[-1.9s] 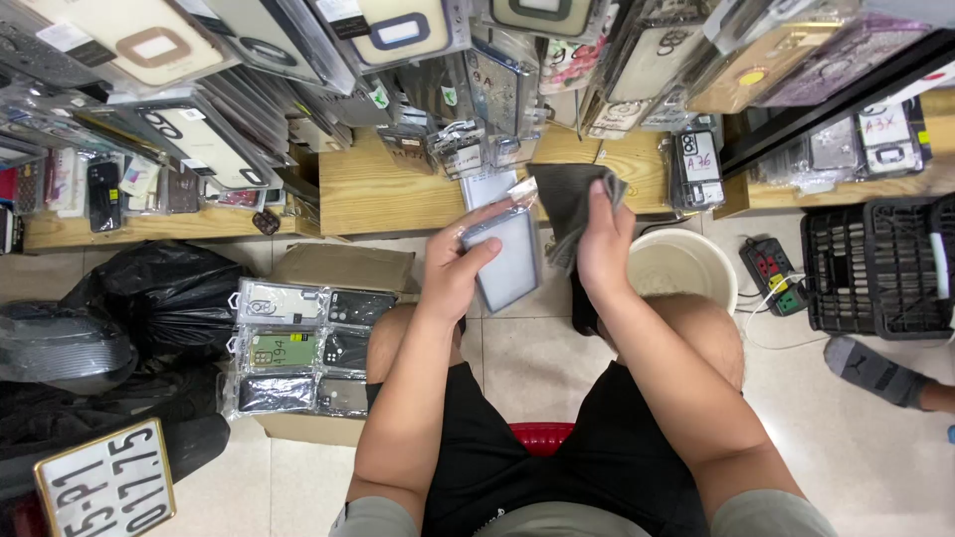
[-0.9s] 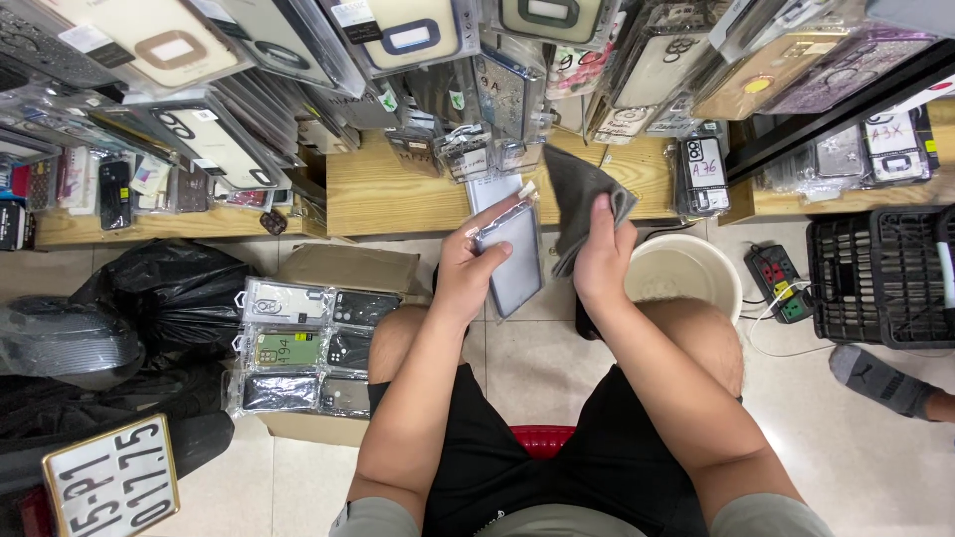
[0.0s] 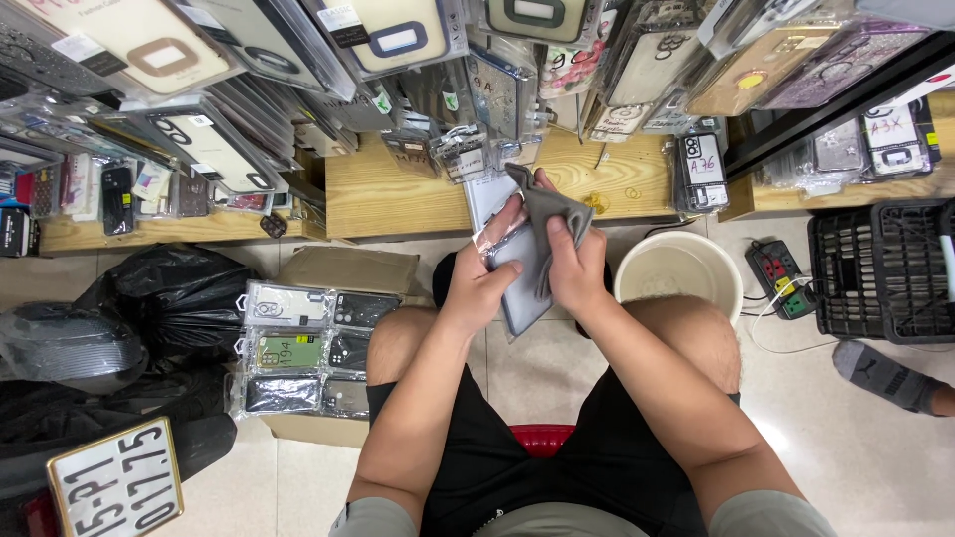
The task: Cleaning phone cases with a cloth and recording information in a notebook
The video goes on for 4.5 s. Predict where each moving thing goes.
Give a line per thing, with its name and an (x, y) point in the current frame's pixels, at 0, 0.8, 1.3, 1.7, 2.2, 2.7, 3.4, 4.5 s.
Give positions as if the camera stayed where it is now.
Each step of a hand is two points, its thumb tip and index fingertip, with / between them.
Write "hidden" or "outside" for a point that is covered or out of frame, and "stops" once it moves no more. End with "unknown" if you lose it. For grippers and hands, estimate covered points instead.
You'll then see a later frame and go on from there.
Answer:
blue phone case in clear plastic sleeve: (519, 272) (513, 307) (520, 306) (521, 304) (523, 293) (519, 305) (517, 300) (448, 225)
grey cleaning cloth: (552, 216) (514, 237) (536, 235) (574, 239) (576, 216) (539, 231) (513, 241) (475, 287)
left hand: (520, 267)/(515, 202) (521, 279)/(526, 250) (519, 282)/(518, 256) (514, 282)/(520, 228) (526, 274)/(528, 208) (507, 284)/(513, 225) (522, 258)/(520, 201) (389, 177)/(414, 151)
right hand: (555, 216)/(534, 192) (522, 271)/(499, 242) (545, 259)/(528, 237) (580, 255)/(558, 224) (581, 246)/(557, 202) (540, 257)/(523, 224) (517, 298)/(493, 234) (456, 341)/(439, 294)

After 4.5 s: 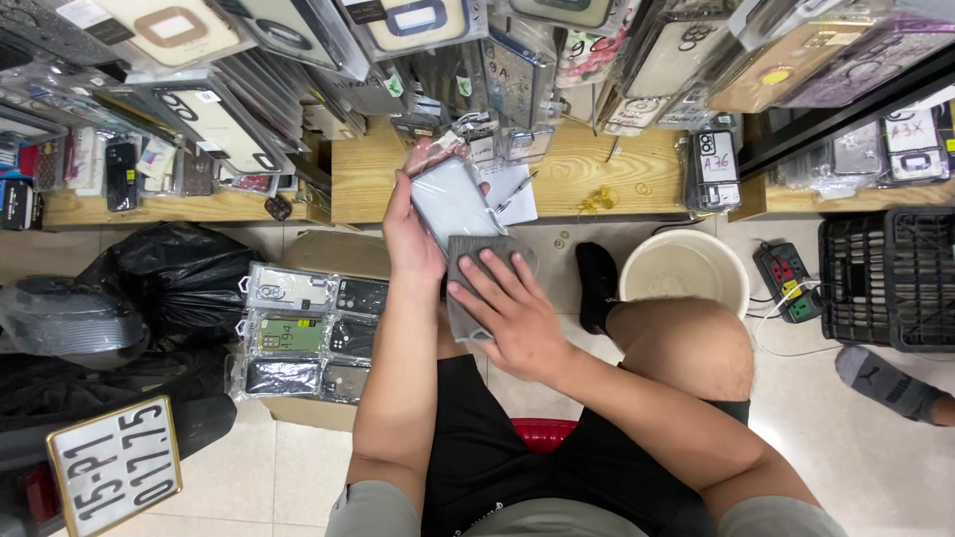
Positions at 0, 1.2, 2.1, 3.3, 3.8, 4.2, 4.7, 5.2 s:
blue phone case in clear plastic sleeve: (460, 216) (504, 255) (449, 218) (482, 232) (485, 237) (518, 262) (459, 204) (523, 294)
grey cleaning cloth: (485, 280) (576, 213) (472, 288) (576, 207) (526, 227) (563, 184) (469, 284) (526, 214)
left hand: (402, 165)/(428, 139) (483, 211)/(492, 189) (397, 163)/(418, 152) (458, 185)/(455, 174) (463, 183)/(469, 159) (514, 213)/(524, 177) (397, 183)/(432, 159) (516, 225)/(540, 226)
right hand: (464, 334)/(448, 286) (566, 221)/(551, 214) (469, 353)/(437, 294) (571, 219)/(559, 245) (509, 252)/(513, 198) (562, 182)/(544, 171) (465, 346)/(437, 289) (513, 252)/(509, 195)

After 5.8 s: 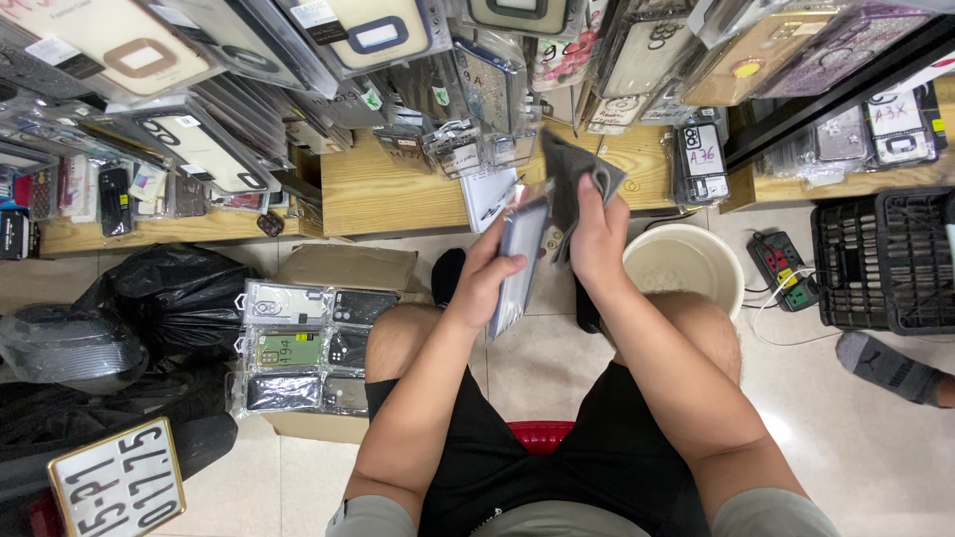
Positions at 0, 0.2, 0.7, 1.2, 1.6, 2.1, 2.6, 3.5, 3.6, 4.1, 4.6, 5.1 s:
blue phone case in clear plastic sleeve: (519, 261) (509, 291) (507, 263) (483, 239) (466, 209) (486, 186) (537, 261) (490, 225) (508, 269) (508, 257) (508, 243) (508, 228)
grey cleaning cloth: (575, 186) (527, 213) (554, 200) (527, 235) (562, 207) (495, 242) (558, 177) (505, 217) (518, 202) (507, 232) (514, 227) (550, 202)
left hand: (528, 257)/(530, 198) (514, 258)/(525, 204) (498, 256)/(502, 199) (470, 203)/(478, 190) (449, 197)/(467, 183) (433, 206)/(496, 188) (539, 256)/(540, 205) (460, 210)/(509, 188) (490, 226)/(517, 198) (503, 248)/(518, 230) (495, 249)/(516, 231) (509, 241)/(525, 209)
right hand: (587, 180)/(570, 184) (519, 250)/(506, 204) (554, 210)/(541, 196) (552, 202)/(529, 209) (557, 229)/(550, 251) (469, 301)/(452, 240) (560, 189)/(545, 147) (478, 275)/(467, 212) (496, 246)/(491, 193) (492, 290)/(471, 227) (496, 262)/(480, 218) (557, 194)/(552, 219)

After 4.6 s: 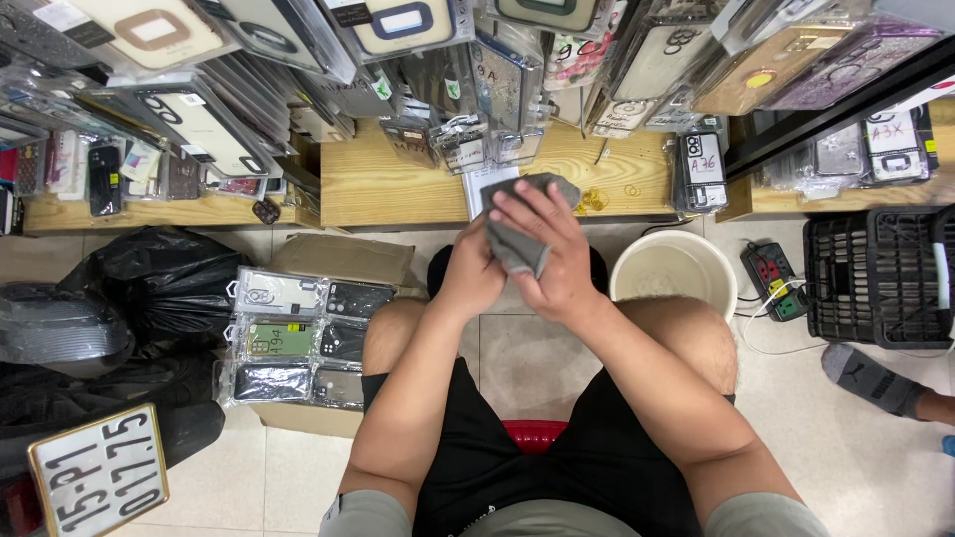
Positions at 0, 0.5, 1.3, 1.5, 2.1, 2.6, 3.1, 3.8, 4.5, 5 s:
blue phone case in clear plastic sleeve: (517, 239) (519, 224) (526, 239) (528, 242) (512, 239) (507, 233) (545, 232) (487, 200) (512, 237) (509, 252)
grey cleaning cloth: (525, 224) (559, 200) (521, 227) (557, 206) (568, 212) (557, 233) (576, 210) (559, 237) (559, 220) (553, 228)
left hand: (501, 245)/(523, 228) (519, 237)/(537, 206) (523, 245)/(532, 227) (525, 258)/(544, 207) (506, 238)/(502, 201) (502, 211)/(484, 171) (561, 248)/(547, 190) (514, 216)/(482, 161) (495, 210)/(458, 166) (496, 204)/(503, 189)
right hand: (506, 258)/(491, 213) (567, 193)/(560, 218) (516, 238)/(508, 191) (557, 203)/(530, 180) (579, 175)/(568, 204) (574, 195)/(556, 210) (596, 194)/(549, 156) (564, 195)/(532, 210) (547, 196)/(522, 221) (546, 260)/(528, 200)

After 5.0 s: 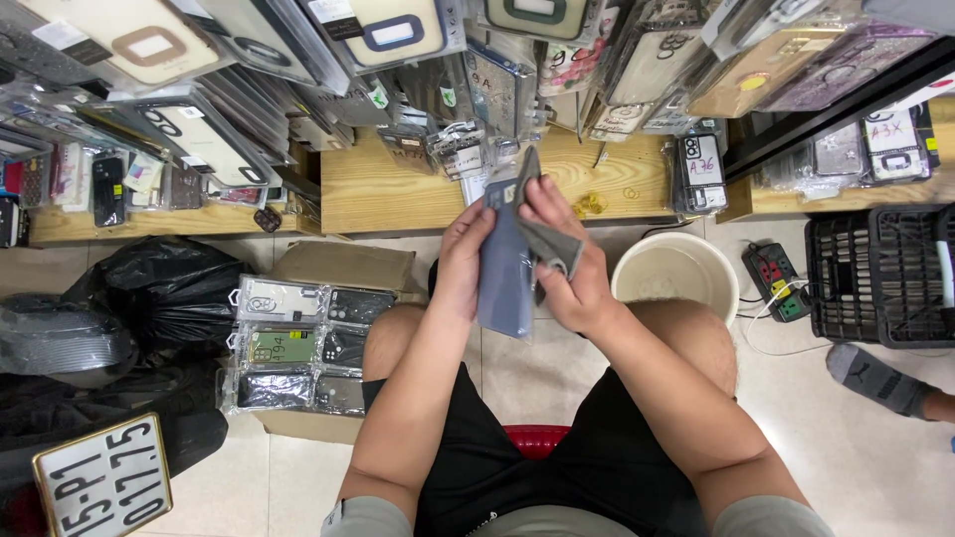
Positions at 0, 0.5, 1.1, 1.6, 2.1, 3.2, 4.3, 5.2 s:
blue phone case in clear plastic sleeve: (506, 257) (486, 244) (502, 234) (486, 194) (508, 251) (502, 277) (479, 223) (537, 253)
grey cleaning cloth: (546, 233) (511, 269) (582, 207) (506, 242) (573, 192) (519, 232) (534, 230) (590, 174)
left hand: (492, 209)/(499, 194) (472, 204)/(482, 194) (472, 203)/(479, 196) (442, 199)/(493, 197) (494, 212)/(527, 197) (498, 229)/(499, 190) (458, 202)/(484, 182) (538, 257)/(539, 201)
right hand: (540, 265)/(521, 205) (525, 335)/(482, 271) (558, 238)/(544, 197) (473, 300)/(459, 248) (585, 188)/(569, 183) (515, 265)/(501, 220) (527, 254)/(512, 216) (604, 183)/(591, 183)

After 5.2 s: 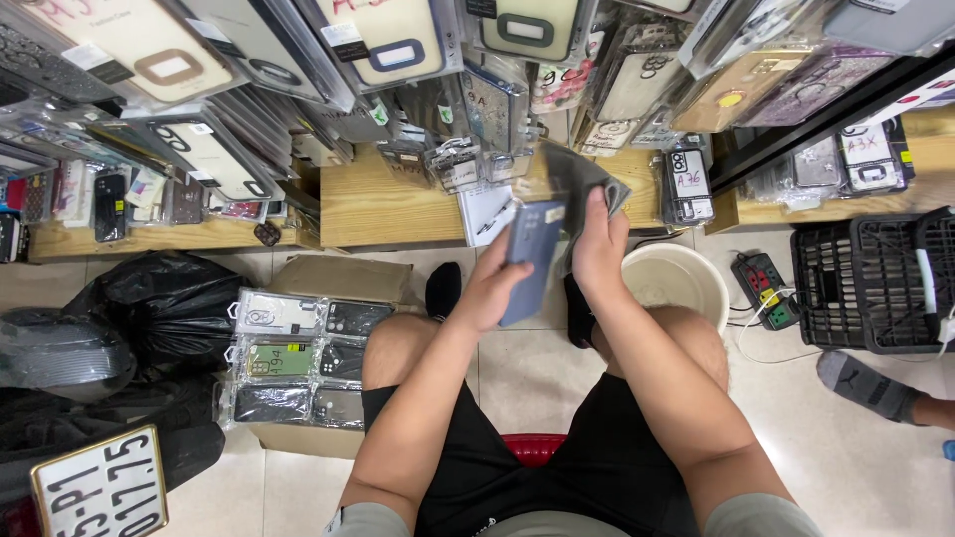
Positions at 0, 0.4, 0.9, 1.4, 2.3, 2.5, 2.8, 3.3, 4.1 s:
blue phone case in clear plastic sleeve: (533, 260) (509, 264) (501, 236) (474, 230) (515, 292) (525, 283) (509, 255) (509, 274) (419, 281)
grey cleaning cloth: (582, 185) (533, 228) (562, 227) (542, 234) (523, 221) (552, 216) (559, 209) (528, 230) (625, 172)
left hand: (533, 264)/(533, 211) (510, 267)/(525, 243) (503, 243)/(490, 203) (468, 204)/(482, 190) (487, 228)/(535, 218) (541, 271)/(545, 226) (510, 258)/(510, 194) (508, 274)/(520, 237) (440, 230)/(472, 197)
right hand: (595, 193)/(583, 194) (525, 254)/(505, 215) (573, 200)/(562, 221) (576, 227)/(564, 220) (506, 261)/(494, 212) (549, 221)/(532, 181) (557, 225)/(539, 187) (533, 236)/(516, 199) (650, 140)/(637, 153)

